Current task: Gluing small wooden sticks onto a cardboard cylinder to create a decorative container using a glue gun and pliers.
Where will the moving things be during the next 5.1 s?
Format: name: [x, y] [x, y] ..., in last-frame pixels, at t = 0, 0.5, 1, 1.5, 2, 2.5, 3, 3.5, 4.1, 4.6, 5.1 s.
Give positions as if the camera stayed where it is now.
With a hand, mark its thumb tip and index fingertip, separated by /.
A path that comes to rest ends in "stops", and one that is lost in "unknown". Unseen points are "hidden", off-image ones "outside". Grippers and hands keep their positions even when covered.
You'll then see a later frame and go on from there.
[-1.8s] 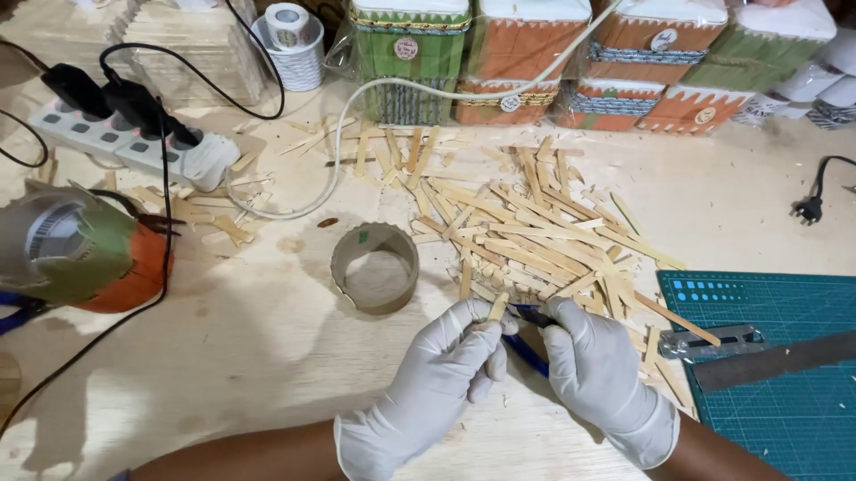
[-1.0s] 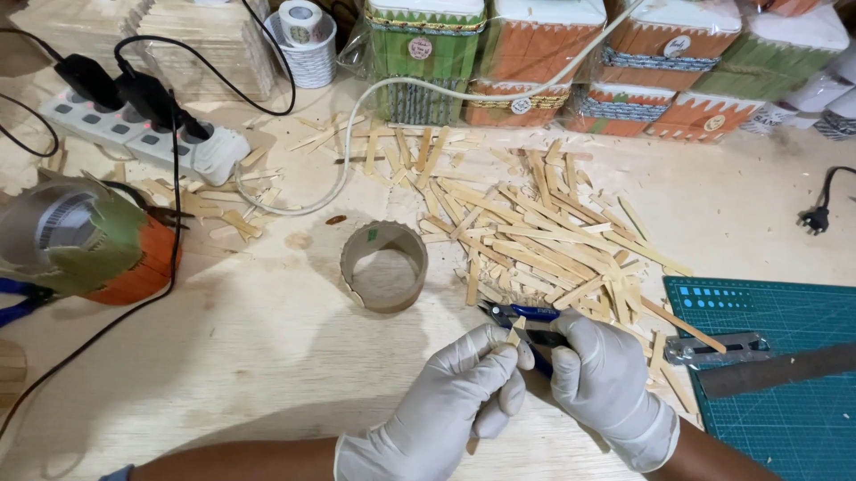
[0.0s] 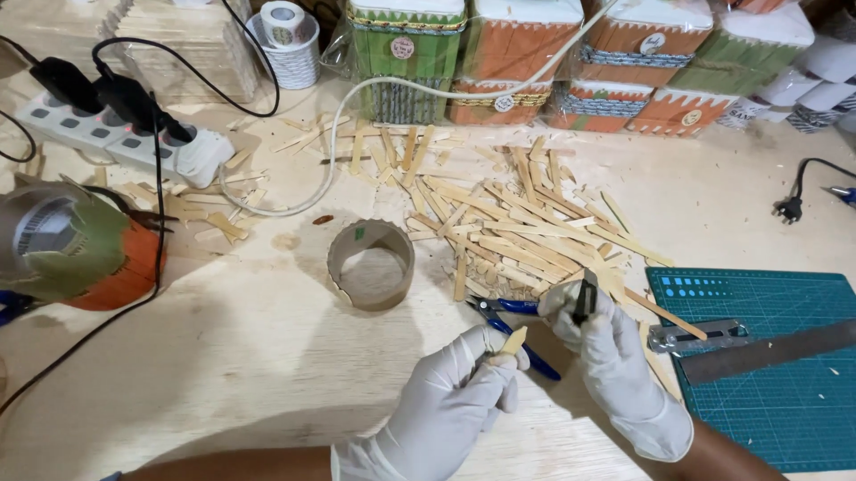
flat wooden craft stick: [511, 347] [514, 351] [497, 320] [503, 334] [509, 345] [505, 344] [518, 368] [507, 341] [500, 327] [499, 331] [501, 375]
black and yellow utility knife: [584, 302] [585, 315] [537, 320] [537, 338] [584, 323] [537, 344] [614, 264] [582, 311] [575, 295] [527, 333] [536, 350]
left hand: [500, 367]/[519, 359] [500, 348]/[529, 365] [490, 326]/[494, 338] [495, 342]/[510, 358] [501, 351]/[508, 369] [496, 355]/[510, 365] [513, 376]/[518, 398] [502, 348]/[500, 360] [489, 325]/[501, 340] [491, 331]/[502, 341] [502, 357]/[502, 388]
right hand: [596, 316]/[549, 311] [533, 329]/[530, 332] [549, 333]/[541, 321] [537, 345]/[542, 322] [597, 337]/[579, 323] [548, 353]/[532, 336] [628, 279]/[620, 268] [540, 333]/[536, 328] [585, 301]/[540, 294] [538, 344]/[523, 334] [544, 365]/[535, 335]

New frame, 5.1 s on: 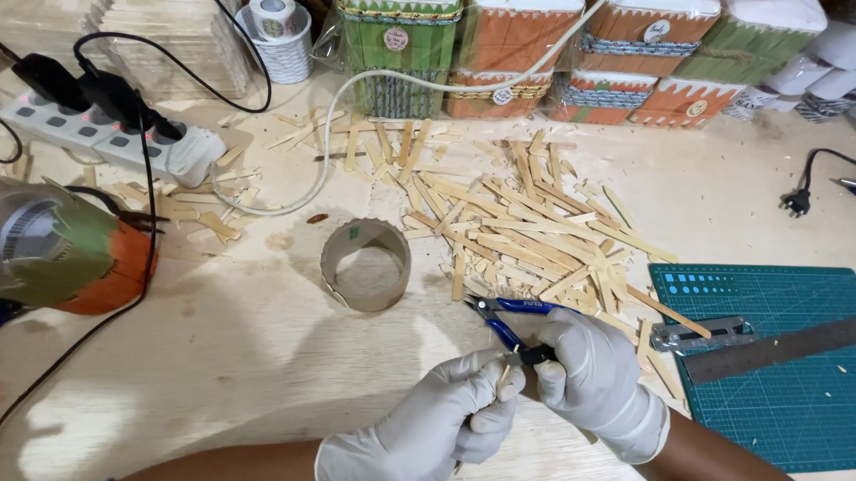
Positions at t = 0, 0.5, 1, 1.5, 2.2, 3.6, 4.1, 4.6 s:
flat wooden craft stick: [503, 379] [499, 375] [504, 351] [499, 334] [497, 339] [510, 351] [487, 309] [465, 312]
black and yellow utility knife: [539, 354] [582, 289] [570, 326] [563, 309] [533, 339] [571, 324] [589, 308] [588, 304]
left hand: [505, 361]/[504, 393] [503, 378]/[497, 393] [497, 356]/[490, 359] [489, 341]/[494, 350] [493, 347]/[498, 361] [506, 355]/[506, 360] [474, 318]/[492, 280] [454, 300]/[468, 294]
right hand: [548, 370]/[538, 337] [590, 301]/[597, 289] [537, 343]/[522, 331] [560, 320]/[556, 335] [542, 348]/[539, 331] [530, 334]/[539, 343] [555, 309]/[566, 330] [609, 285]/[554, 304]

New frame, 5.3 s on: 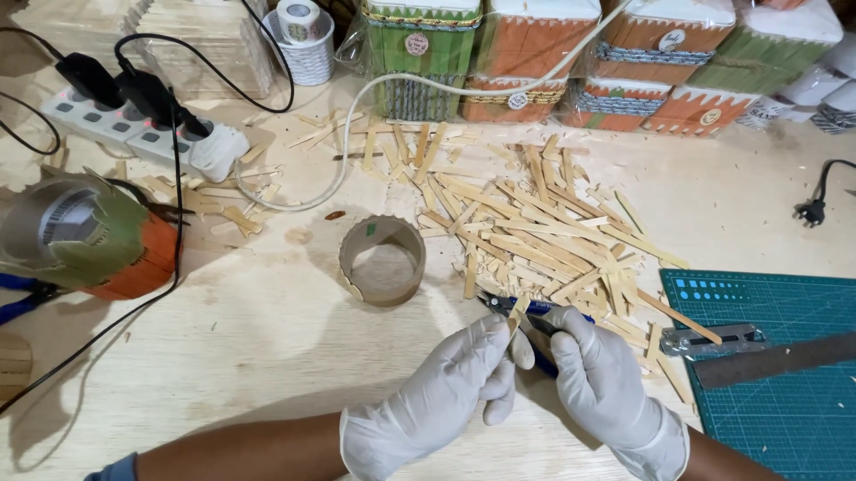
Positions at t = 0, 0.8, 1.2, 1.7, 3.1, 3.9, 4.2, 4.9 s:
flat wooden craft stick: [514, 321] [519, 341] [523, 354] [524, 353] [512, 339] [524, 350] [518, 346] [521, 360]
black and yellow utility knife: [546, 327] [551, 343] [556, 354] [589, 292] [542, 340] [591, 316] [551, 347] [549, 356]
left hand: [501, 334]/[512, 357] [518, 352]/[520, 381] [518, 363]/[509, 404] [519, 367]/[517, 395] [511, 344]/[523, 366] [518, 361]/[529, 391] [512, 356]/[525, 378] [521, 387]/[513, 394]
right hand: [560, 338]/[547, 329] [544, 357]/[550, 332] [569, 373]/[573, 338] [601, 303]/[592, 301] [553, 352]/[530, 324] [610, 331]/[599, 344] [566, 358]/[541, 337] [562, 368]/[539, 329]

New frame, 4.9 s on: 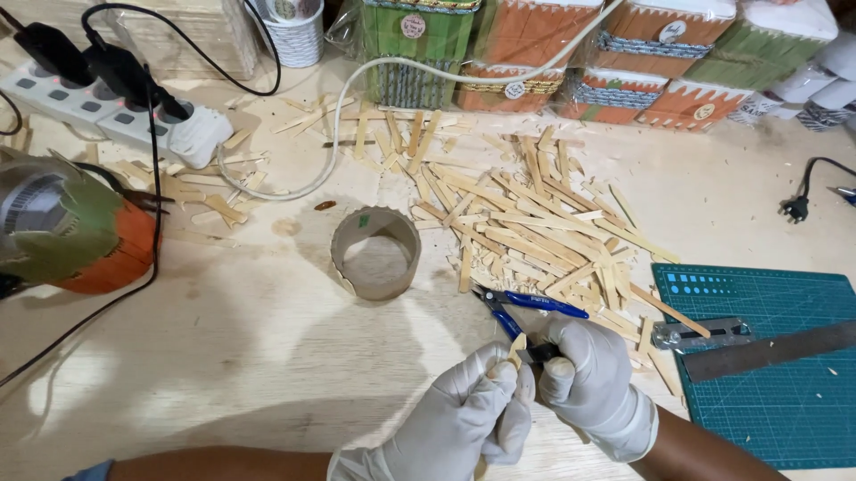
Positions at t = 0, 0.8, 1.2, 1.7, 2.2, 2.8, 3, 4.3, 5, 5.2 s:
flat wooden craft stick: [515, 355] [510, 335] [510, 337] [534, 387] [527, 353] [518, 349] [512, 334] [519, 339] [529, 326] [541, 308]
black and yellow utility knife: [543, 351] [574, 326] [542, 337] [592, 265] [592, 310] [597, 316] [576, 318] [588, 300] [625, 282] [640, 276]
left hand: [514, 383]/[507, 390] [505, 345]/[520, 365] [506, 345]/[513, 368] [532, 395]/[528, 434] [519, 365]/[530, 395] [529, 359]/[523, 373] [522, 345]/[518, 359] [513, 350]/[526, 368] [481, 296]/[512, 333] [469, 290]/[510, 323]
right hand: [557, 364]/[532, 324] [590, 337]/[582, 346] [557, 348]/[539, 334] [619, 282]/[592, 285] [566, 327]/[546, 309] [549, 327]/[532, 324] [598, 316]/[546, 333] [607, 296]/[559, 315] [575, 290]/[580, 290] [593, 276]/[603, 281]

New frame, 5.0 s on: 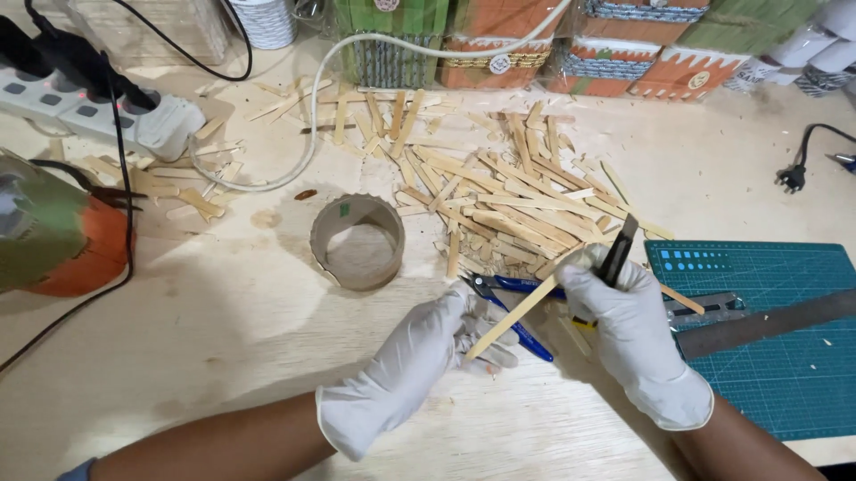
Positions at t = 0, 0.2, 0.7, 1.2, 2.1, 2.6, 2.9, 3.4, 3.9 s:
flat wooden craft stick: [516, 313] [528, 293] [509, 274] [491, 262] [472, 264] [479, 272] [479, 271] [483, 275] [457, 261]
black and yellow utility knife: [611, 265] [626, 257] [579, 261] [588, 249] [604, 228] [603, 220] [607, 219] [665, 208] [659, 228]
left hand: [465, 284]/[498, 321] [453, 278]/[496, 311] [477, 301]/[487, 301] [468, 295]/[476, 288] [466, 300]/[469, 292] [471, 305]/[471, 303] [471, 301]/[472, 301] [468, 299]/[470, 299] [443, 289]/[448, 283]
right hand: [563, 274]/[567, 274] [581, 259]/[591, 263] [567, 267]/[560, 263] [598, 237]/[586, 250] [621, 223]/[575, 231] [606, 232]/[581, 244] [603, 241]/[580, 234] [688, 224]/[678, 218] [494, 343]/[530, 282]

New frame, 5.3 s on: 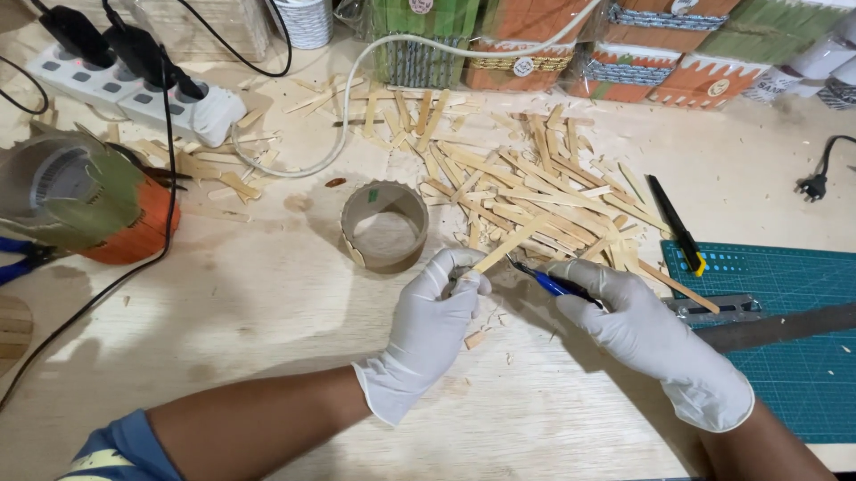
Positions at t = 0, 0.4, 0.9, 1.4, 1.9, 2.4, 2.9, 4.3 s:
flat wooden craft stick: [502, 250] [507, 241] [506, 247] [505, 253] [508, 249] [504, 251] [502, 253] [516, 272]
blue-handled cutting pliers: [554, 283] [559, 275] [543, 291] [541, 298] [543, 292] [539, 292] [532, 295] [539, 305]
left hand: [473, 278]/[483, 268] [451, 252]/[479, 240] [497, 280]/[490, 244] [434, 242]/[493, 246] [485, 266]/[493, 249] [484, 269]/[496, 253] [481, 268]/[494, 262] [497, 288]/[511, 278]
right hand: [559, 298]/[542, 266] [560, 291]/[548, 266] [544, 305]/[527, 295] [543, 313]/[533, 311] [545, 311]/[534, 299] [542, 311]/[532, 301] [537, 314]/[523, 303] [534, 315]/[542, 326]

